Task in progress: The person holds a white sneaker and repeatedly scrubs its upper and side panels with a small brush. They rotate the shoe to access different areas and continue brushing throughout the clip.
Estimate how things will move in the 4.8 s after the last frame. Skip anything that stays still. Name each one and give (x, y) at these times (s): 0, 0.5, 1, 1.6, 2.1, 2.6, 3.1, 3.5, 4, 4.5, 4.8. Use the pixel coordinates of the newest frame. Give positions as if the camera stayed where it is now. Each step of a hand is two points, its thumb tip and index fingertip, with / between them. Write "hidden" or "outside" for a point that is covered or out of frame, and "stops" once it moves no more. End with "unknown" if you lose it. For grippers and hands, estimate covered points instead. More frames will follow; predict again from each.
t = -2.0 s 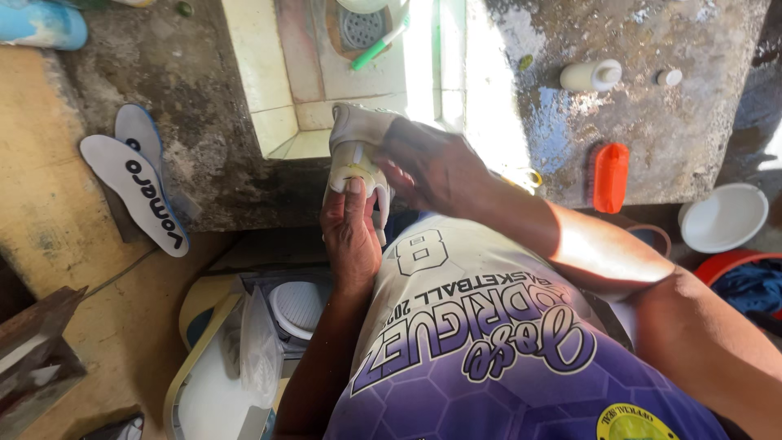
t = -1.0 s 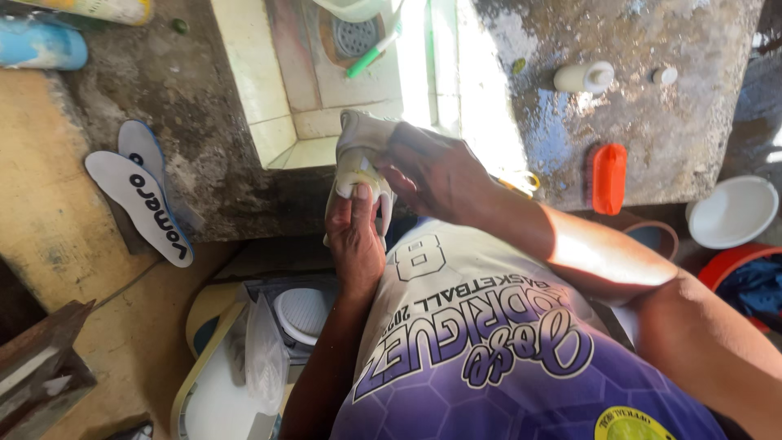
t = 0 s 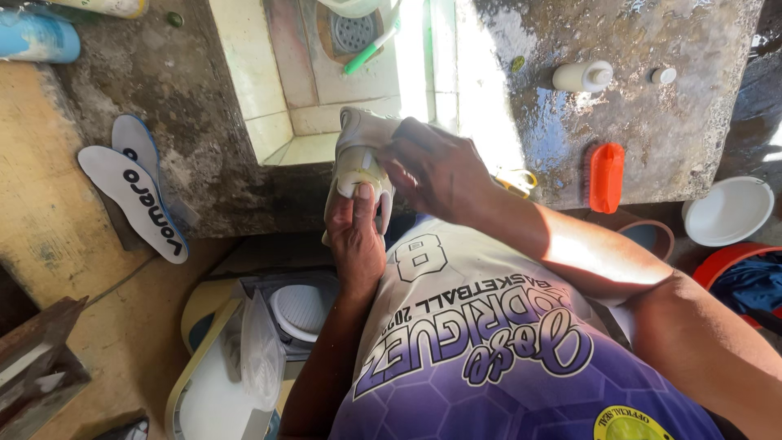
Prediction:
white sneaker: (360, 156) (359, 154) (362, 154) (361, 151) (360, 154) (359, 153) (360, 152) (367, 156) (362, 170) (353, 194) (352, 199)
left hand: (363, 186)/(371, 172) (358, 186)/(364, 169) (361, 184)/(370, 171) (361, 187)/(367, 170) (361, 185)/(368, 170) (361, 183)/(367, 169) (360, 183)/(370, 170) (363, 182)/(374, 173) (373, 190)/(363, 175) (299, 149)/(303, 198) (341, 142)/(321, 191)
right hand: (384, 162)/(383, 148) (385, 169)/(380, 155) (385, 169)/(382, 154) (390, 167)/(387, 154) (388, 169)/(385, 154) (388, 173)/(385, 159) (390, 172)/(388, 159) (395, 142)/(396, 130) (425, 124)/(422, 130) (443, 123)/(433, 122) (437, 145)/(428, 133)

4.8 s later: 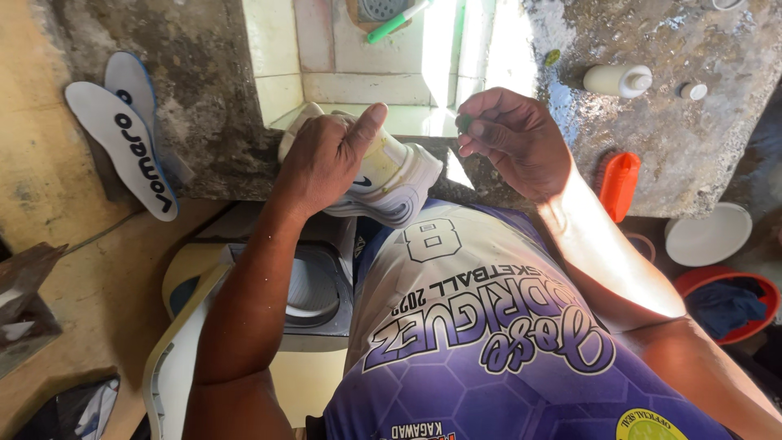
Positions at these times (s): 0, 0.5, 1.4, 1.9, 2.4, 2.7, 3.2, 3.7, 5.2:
white sneaker: (379, 175) (384, 185) (396, 182) (423, 179) (404, 184) (413, 179) (389, 191) stops
small dark green scrubber: (464, 123) (443, 156) (445, 132) (447, 118) (434, 121) (437, 134) hidden hidden hidden
left hand: (379, 110)/(344, 162) (407, 127)/(372, 159) (415, 163)/(403, 161) (424, 196)/(429, 162) (320, 141)/(364, 157) (405, 149)/(388, 181) (419, 120)/(393, 163) (419, 121)/(392, 164) (429, 126)/(401, 167)
right hand: (478, 128)/(470, 114) (446, 172)/(443, 159) (448, 130)/(448, 127) (453, 122)/(454, 120) (440, 125)/(440, 119) (444, 137)/(441, 132) (424, 175)/(417, 163) (426, 174)/(417, 159) (437, 177)/(426, 163)

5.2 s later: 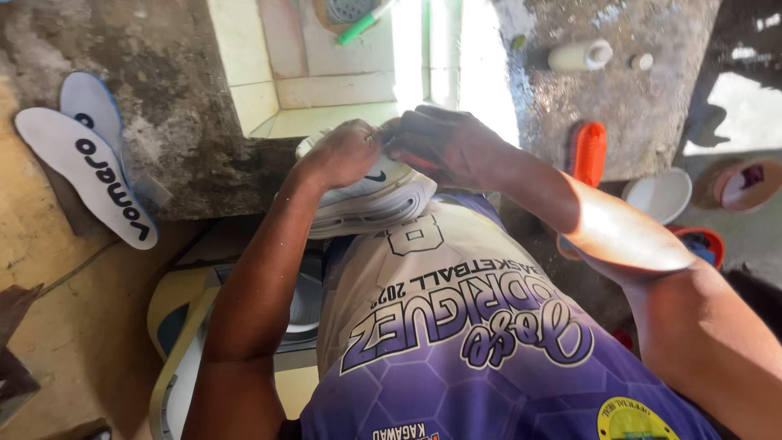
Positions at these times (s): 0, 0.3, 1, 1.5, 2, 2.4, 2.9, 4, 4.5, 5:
white sneaker: (364, 192) (364, 193) (361, 190) (362, 188) (362, 186) (361, 193) (360, 194) (365, 189) (375, 175) (352, 180)
left hand: (397, 121)/(374, 165) (397, 122)/(378, 151) (405, 122)/(375, 155) (403, 123)/(373, 160) (404, 123)/(372, 165) (409, 123)/(380, 152) (409, 124)/(394, 132) (394, 124)/(365, 171) (389, 184)/(371, 177) (344, 121)/(318, 177)
right hand: (410, 170)/(397, 157) (403, 166)/(395, 155) (405, 174)/(396, 152) (409, 178)/(402, 156) (413, 177)/(401, 159) (417, 175)/(401, 157) (415, 173)/(402, 157) (434, 154)/(432, 141) (472, 104)/(468, 102) (466, 100)/(462, 95)

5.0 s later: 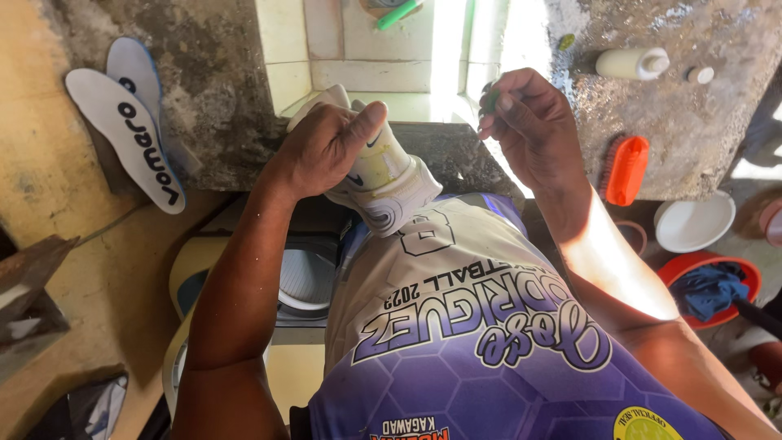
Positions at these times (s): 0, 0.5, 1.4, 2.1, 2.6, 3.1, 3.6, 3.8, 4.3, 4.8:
white sneaker: (376, 171) (363, 185) (366, 184) (365, 180) stops
small dark green scrubber: (489, 99) (469, 113) hidden hidden hidden hidden hidden hidden hidden hidden
left hand: (375, 110)/(343, 165) (390, 121)/(358, 165) (420, 111)/(387, 159) (427, 110)/(402, 148) (427, 108)/(400, 146) (435, 114)/(399, 149) (425, 118)/(403, 147) (427, 124)/(403, 129) (438, 125)/(408, 128) (426, 115)/(406, 136)
right hand: (501, 100)/(497, 94) (479, 114)/(475, 106) (420, 180)/(409, 166) (418, 179)/(403, 154) (422, 174)/(408, 147) (421, 182)/(410, 157) (428, 177)/(412, 150) (431, 180)/(405, 156) stops

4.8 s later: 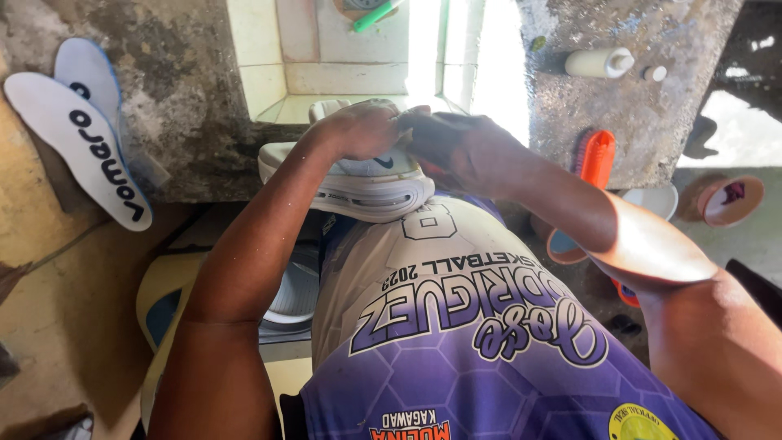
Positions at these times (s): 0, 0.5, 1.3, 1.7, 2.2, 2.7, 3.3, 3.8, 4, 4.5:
white sneaker: (357, 172) (355, 171) (344, 163) (344, 163) (344, 163) (344, 163) (374, 158) (357, 185) (358, 186) (373, 184)
left hand: (418, 110)/(394, 132) (421, 106)/(387, 150) (450, 232)/(465, 216) (544, 319)/(559, 298) (547, 338)/(562, 312) (541, 324)/(552, 292) (377, 129)/(366, 139) (393, 127)/(370, 158) (405, 124)/(380, 154) (418, 129)/(411, 132)
right hand: (425, 169)/(402, 146) (427, 179)/(411, 151) (406, 109)/(402, 101) (409, 106)/(402, 99) (403, 105)/(395, 101) (402, 103)/(394, 99) (403, 103)/(396, 94) (439, 90)/(435, 87) (442, 121)/(438, 115) (435, 161)/(428, 149)

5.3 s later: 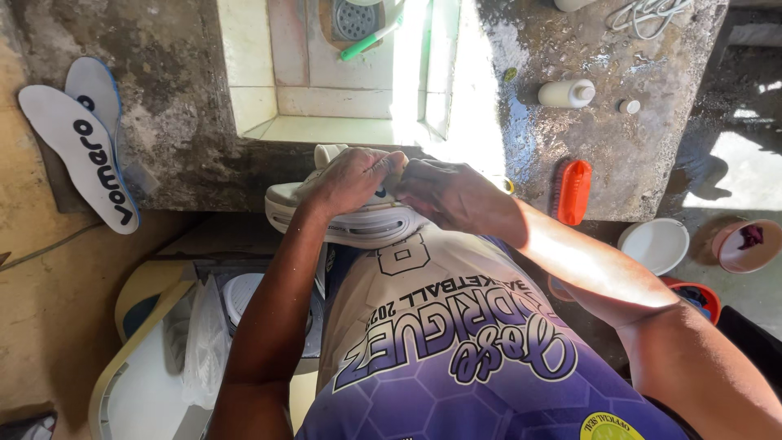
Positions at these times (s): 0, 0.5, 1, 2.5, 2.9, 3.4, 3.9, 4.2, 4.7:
left hand: (400, 155)/(396, 171) (400, 156)/(386, 185) (404, 161)/(391, 183) (403, 159)/(398, 173) (404, 159)/(394, 184) stops

